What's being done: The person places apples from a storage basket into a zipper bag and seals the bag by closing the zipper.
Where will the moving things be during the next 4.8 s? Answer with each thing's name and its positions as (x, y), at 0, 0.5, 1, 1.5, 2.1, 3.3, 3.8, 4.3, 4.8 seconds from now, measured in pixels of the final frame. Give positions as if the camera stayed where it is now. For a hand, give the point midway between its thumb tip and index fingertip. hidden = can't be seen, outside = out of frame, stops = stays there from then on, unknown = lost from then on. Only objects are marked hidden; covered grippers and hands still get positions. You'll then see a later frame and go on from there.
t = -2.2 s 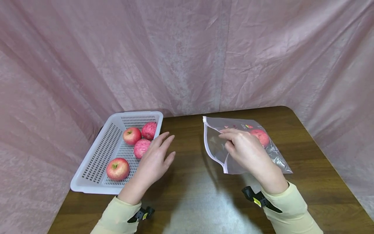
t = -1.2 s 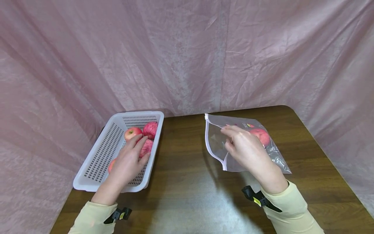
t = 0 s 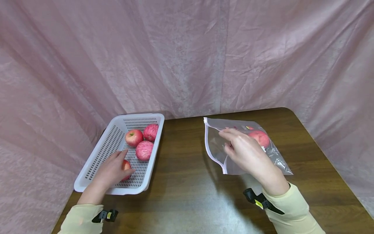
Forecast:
red-yellow apple: (125, 170) (124, 169) (124, 169) (125, 165) (126, 165) (125, 156) (127, 154) (130, 151) (135, 150)
left hand: (130, 160) (127, 163) (124, 166) (125, 162) (126, 165) (123, 156) (125, 152) (128, 150) (133, 147)

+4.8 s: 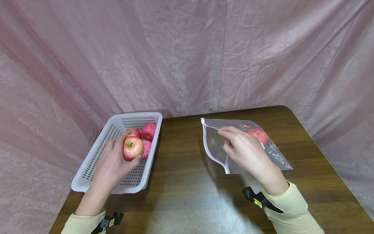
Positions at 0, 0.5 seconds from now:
left hand: (131, 146) (138, 144)

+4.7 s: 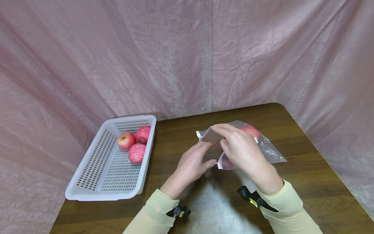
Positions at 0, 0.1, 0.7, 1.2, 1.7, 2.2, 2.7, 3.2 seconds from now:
left hand: (213, 153) (213, 153) (209, 155) (199, 153) (184, 148) (171, 145) (164, 145) (155, 144)

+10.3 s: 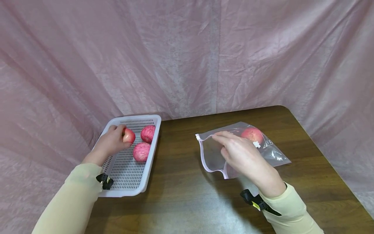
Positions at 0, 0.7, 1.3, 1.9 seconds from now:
red-yellow apple: (127, 136) (130, 130) (132, 129) (139, 127)
left hand: (127, 135) (130, 130) (132, 128) (138, 127)

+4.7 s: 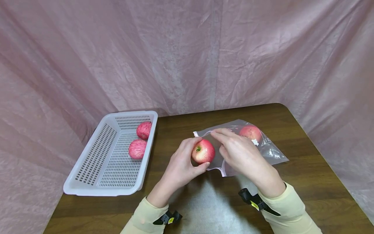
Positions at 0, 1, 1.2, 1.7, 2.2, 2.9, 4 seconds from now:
red-yellow apple: (203, 152) (216, 157) (217, 159) (220, 160) (222, 161) (223, 165) (222, 157)
left hand: (204, 151) (218, 156) (219, 158) (220, 160) (220, 161) (220, 164) (199, 157)
right hand: (216, 138) (216, 138) (216, 138) (216, 139) (216, 140) (217, 147) (221, 135)

